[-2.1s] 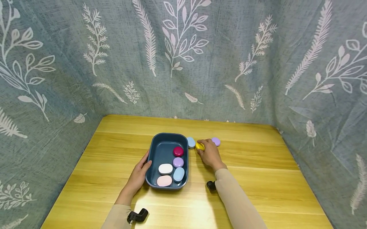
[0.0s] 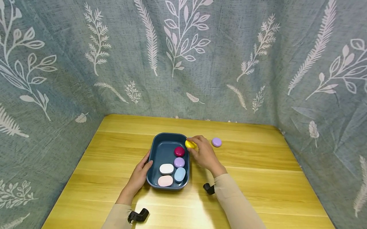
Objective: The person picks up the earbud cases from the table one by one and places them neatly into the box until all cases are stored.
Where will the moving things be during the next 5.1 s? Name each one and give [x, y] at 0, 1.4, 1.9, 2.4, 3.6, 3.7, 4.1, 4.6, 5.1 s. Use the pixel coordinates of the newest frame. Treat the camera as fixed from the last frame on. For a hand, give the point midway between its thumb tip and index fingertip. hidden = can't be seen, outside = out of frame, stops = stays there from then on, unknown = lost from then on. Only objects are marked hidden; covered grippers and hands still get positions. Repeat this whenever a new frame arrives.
round yellow earbud case: [190, 144] [178, 151] [175, 153] [172, 154] [168, 158] stops
right hand: [191, 143] [180, 150] [177, 151] [174, 153] stops

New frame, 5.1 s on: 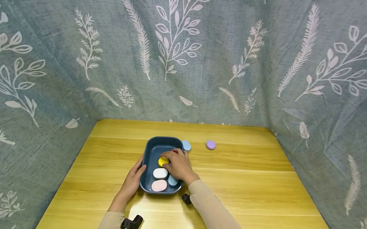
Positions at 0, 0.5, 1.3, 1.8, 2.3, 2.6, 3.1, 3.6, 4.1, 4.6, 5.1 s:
oval light blue earbud case: [186, 146] [186, 146] [187, 145] [187, 146] [187, 147] [187, 148] [188, 147] [189, 146] [188, 146] [183, 148] [177, 153]
right hand: [166, 158] [169, 153] [190, 143] [189, 144] [188, 145] [189, 146] [189, 144] [190, 144] [189, 143] [184, 146] [178, 150]

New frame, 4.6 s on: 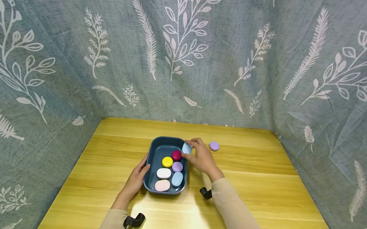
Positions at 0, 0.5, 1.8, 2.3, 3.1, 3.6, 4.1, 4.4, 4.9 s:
oval light blue earbud case: [187, 149] [181, 153] [162, 168] [158, 170] [154, 174] [153, 176] stops
right hand: [188, 146] [182, 150] [163, 164] [160, 167] [157, 171] [155, 172] stops

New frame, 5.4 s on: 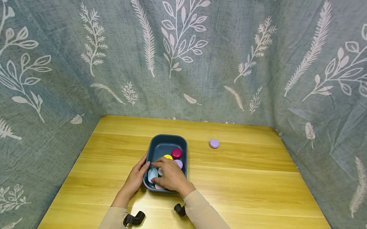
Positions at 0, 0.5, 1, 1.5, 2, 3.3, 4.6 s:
right hand: [157, 169] [162, 166] [169, 162] [173, 159] [179, 155] [202, 146] [214, 142]

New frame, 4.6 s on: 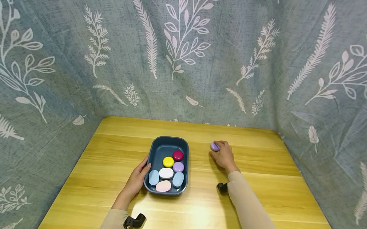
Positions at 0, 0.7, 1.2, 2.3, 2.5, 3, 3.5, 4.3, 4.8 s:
round lavender earbud case: [215, 146] [214, 148] [209, 148] [191, 151] [188, 152] [178, 156] [171, 159] [162, 163] [160, 164]
right hand: [215, 145] [215, 145] [210, 145] [193, 149] [190, 151] [181, 155] [174, 157] [166, 161] [163, 162]

